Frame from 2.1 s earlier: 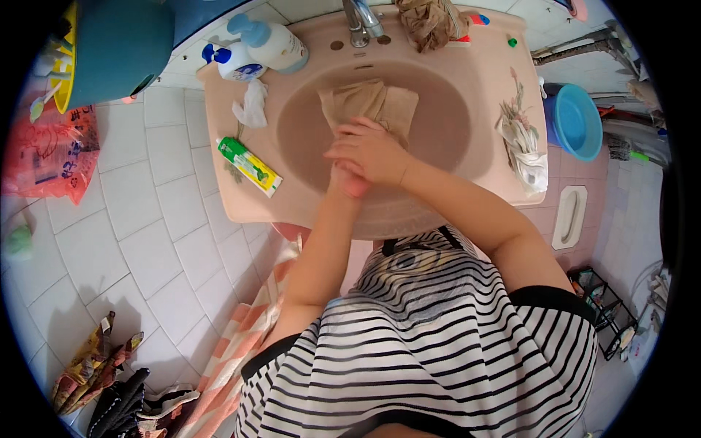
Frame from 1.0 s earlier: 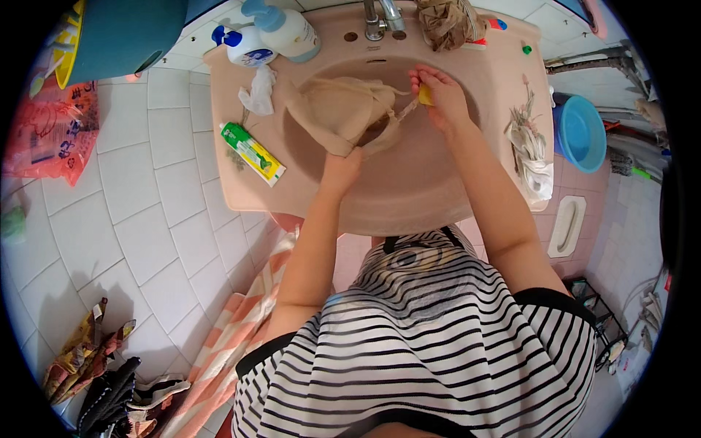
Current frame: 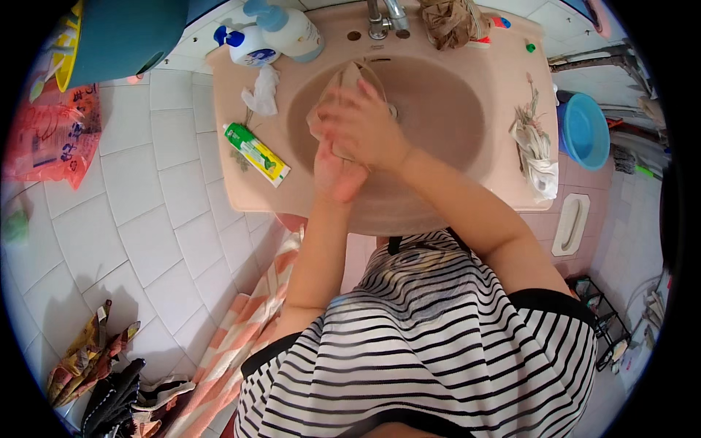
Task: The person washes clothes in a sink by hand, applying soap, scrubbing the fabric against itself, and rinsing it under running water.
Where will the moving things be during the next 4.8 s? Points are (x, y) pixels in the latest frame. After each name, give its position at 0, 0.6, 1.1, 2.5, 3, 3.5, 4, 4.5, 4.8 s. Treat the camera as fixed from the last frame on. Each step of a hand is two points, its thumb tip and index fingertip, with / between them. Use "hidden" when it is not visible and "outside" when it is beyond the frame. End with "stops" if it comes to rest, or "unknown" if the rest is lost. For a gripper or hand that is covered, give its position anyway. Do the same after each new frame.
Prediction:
beige garment with straps: (348, 107) (349, 140) (350, 141) (376, 147) (370, 143) (360, 160) (367, 130) (353, 129) (352, 136)
left hand: (328, 126)/(354, 106) (339, 132)/(364, 113) (337, 132)/(355, 123) (342, 122)/(369, 115) (347, 132)/(358, 128) (353, 145)/(366, 139) (350, 130)/(361, 124) (343, 119)/(358, 117) (344, 122)/(360, 119)
right hand: (335, 134)/(323, 123) (344, 125)/(334, 113) (363, 100)/(365, 94) (360, 177)/(355, 166) (355, 146)/(358, 141) (343, 160)/(347, 150) (363, 115)/(363, 108) (352, 145)/(356, 137) (349, 147)/(353, 139)

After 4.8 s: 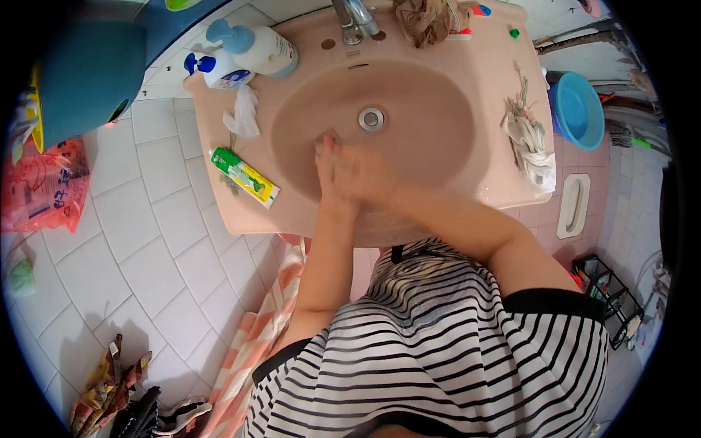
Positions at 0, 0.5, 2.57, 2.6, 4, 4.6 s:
beige garment with straps: (334, 151) (360, 145) (358, 141) (356, 144) (359, 134) (336, 157)
left hand: (324, 138)/(340, 132) (326, 137)/(344, 126) (336, 135)/(345, 126) (339, 137)/(348, 129) (368, 133)/(364, 139) (339, 134)/(372, 137)
right hand: (332, 164)/(335, 155) (351, 126)/(351, 115) (360, 121)/(356, 121) (355, 134)/(356, 124) (366, 96)/(369, 106) (327, 151)/(326, 139)

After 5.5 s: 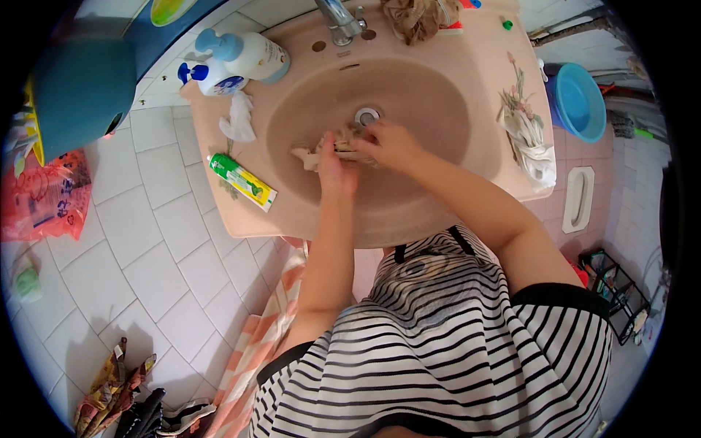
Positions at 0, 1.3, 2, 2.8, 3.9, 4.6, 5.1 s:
beige garment with straps: (342, 150) (312, 149) (326, 132) (311, 132) (326, 135) (301, 139) (320, 127)
left hand: (327, 135)/(341, 126) (331, 124)/(351, 120) (303, 125)/(323, 119) (322, 121)/(345, 121) (333, 139)/(350, 141) (286, 119)/(295, 135) (315, 119)/(340, 127)
right hand: (360, 144)/(371, 144) (337, 169)/(345, 166) (362, 138)/(363, 125) (333, 150)/(338, 141) (323, 172)/(328, 169) (368, 167)/(369, 161) (327, 135)/(340, 137)

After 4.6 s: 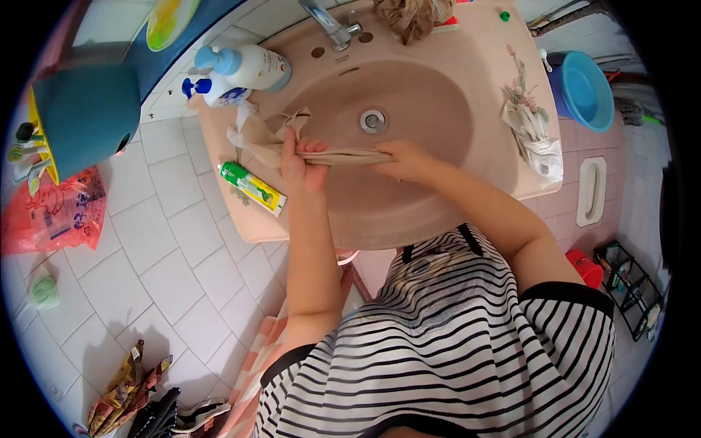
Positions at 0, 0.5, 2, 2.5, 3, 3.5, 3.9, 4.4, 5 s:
beige garment with straps: (305, 146) (322, 133) (340, 147) (355, 152) (342, 175) (349, 150) (353, 145) (368, 145) (354, 143)
left hand: (288, 127)/(298, 142) (317, 126)/(341, 132) (350, 132)/(375, 130) (345, 135)/(357, 129) (329, 147)/(340, 139) (347, 144)/(352, 134) (334, 134)/(350, 131) (346, 128)/(360, 123) (340, 132)/(343, 125)
right hand: (371, 170)/(373, 163) (328, 141)/(341, 142) (350, 155)/(348, 141) (351, 151)/(355, 147) (336, 179)/(343, 178) (356, 127)/(356, 127) (341, 163)/(341, 153) (358, 133)/(359, 128) (358, 127)/(363, 102)

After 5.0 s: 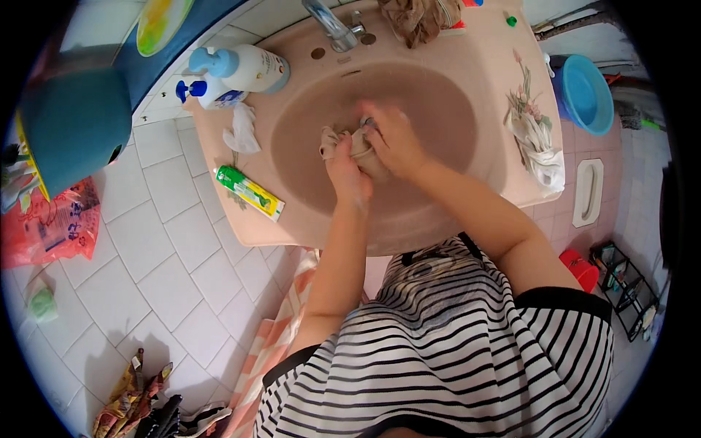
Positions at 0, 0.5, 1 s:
beige garment with straps: (355, 148) (356, 168) (360, 146)
left hand: (341, 136)/(343, 129) (324, 129)/(334, 139) (335, 131)/(362, 128)
right hand: (359, 131)/(365, 106) (338, 196)/(340, 184) (349, 171)/(355, 165)

